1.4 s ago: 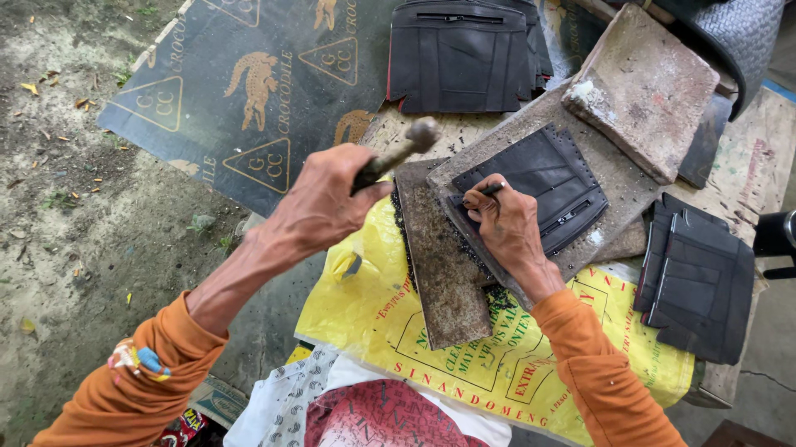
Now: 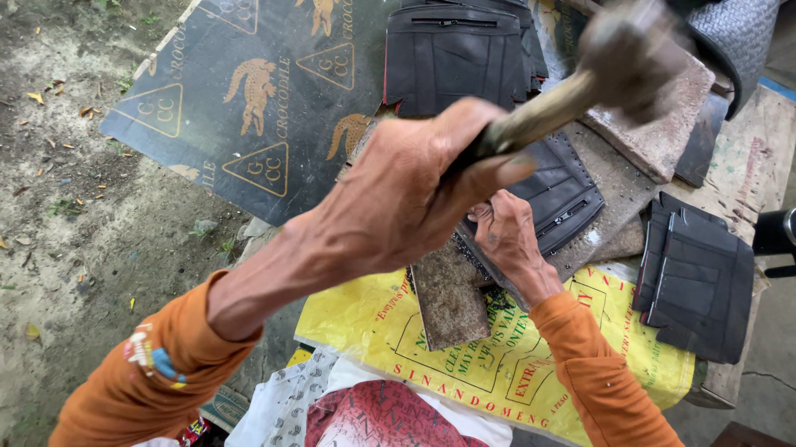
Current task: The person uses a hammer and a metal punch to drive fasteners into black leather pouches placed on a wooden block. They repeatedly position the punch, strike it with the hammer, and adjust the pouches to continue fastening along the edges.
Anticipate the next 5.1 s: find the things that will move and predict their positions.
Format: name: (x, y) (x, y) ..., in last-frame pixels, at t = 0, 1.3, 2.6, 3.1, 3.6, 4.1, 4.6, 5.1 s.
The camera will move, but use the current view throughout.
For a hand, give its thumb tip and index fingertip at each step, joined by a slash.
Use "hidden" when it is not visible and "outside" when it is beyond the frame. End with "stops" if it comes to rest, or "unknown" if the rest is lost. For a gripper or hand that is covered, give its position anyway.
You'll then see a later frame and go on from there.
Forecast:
ball-peen hammer with wooden handle: (553, 106) (506, 172) (495, 151) (497, 160) (539, 156) (480, 189) (520, 176) (500, 195)
thin metal punch: hidden (483, 205) (504, 219) (493, 213) (489, 212) (503, 214) stops
left hand: (498, 179)/(473, 157) (492, 197)/(461, 184) (470, 190)/(439, 182) (470, 197)/(442, 186) (504, 195)/(478, 181) (457, 216)/(423, 204) (493, 208)/(463, 190) (476, 218)/(447, 206)
right hand: (473, 199)/(476, 203) (476, 208)/(475, 207) (493, 212)/(490, 220) (484, 209)/(485, 217) (477, 212)/(475, 210) (490, 214)/(488, 213) (482, 217)/(487, 223) (487, 217)/(488, 213)

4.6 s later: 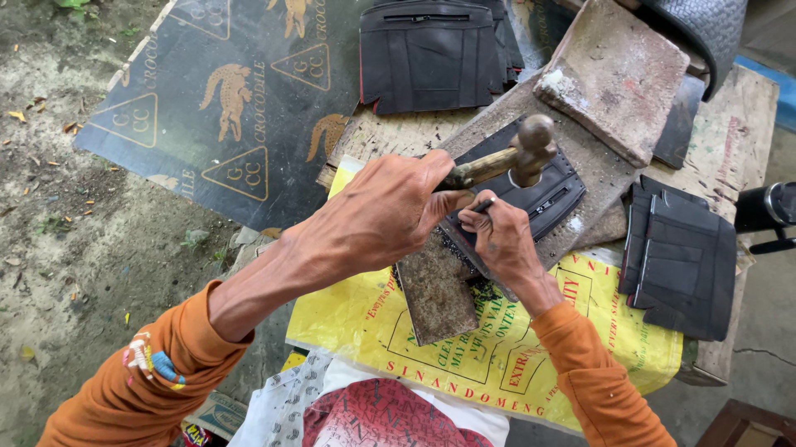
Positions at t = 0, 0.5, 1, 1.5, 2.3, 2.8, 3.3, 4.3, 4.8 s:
ball-peen hammer with wooden handle: (494, 164) (478, 185) (458, 175) (524, 138) (473, 179) (434, 118) (432, 112) (473, 132) (425, 177)
thin metal punch: (479, 207) (485, 208) (490, 208) (487, 212) (490, 213) (536, 217) (497, 191) (462, 189) (494, 209)
black leather zippered pouch: (515, 190) (515, 190) (515, 190) (515, 190) (515, 190) (505, 180) (486, 158) stops
left hand: (468, 198)/(438, 181) (455, 209)/(427, 198) (432, 208)/(402, 196) (488, 188)/(453, 178) (448, 203)/(422, 200) (435, 162)/(409, 149) (427, 164)/(411, 140) (447, 184)/(422, 168) (407, 207)/(381, 203)
right hand: (466, 208)/(473, 215) (472, 208)/(473, 204) (478, 209)/(481, 215) (477, 211)/(477, 217) (479, 210)/(482, 218) (542, 205)/(531, 213) (485, 185)/(483, 192) (453, 192)/(453, 185) (489, 198)/(486, 205)

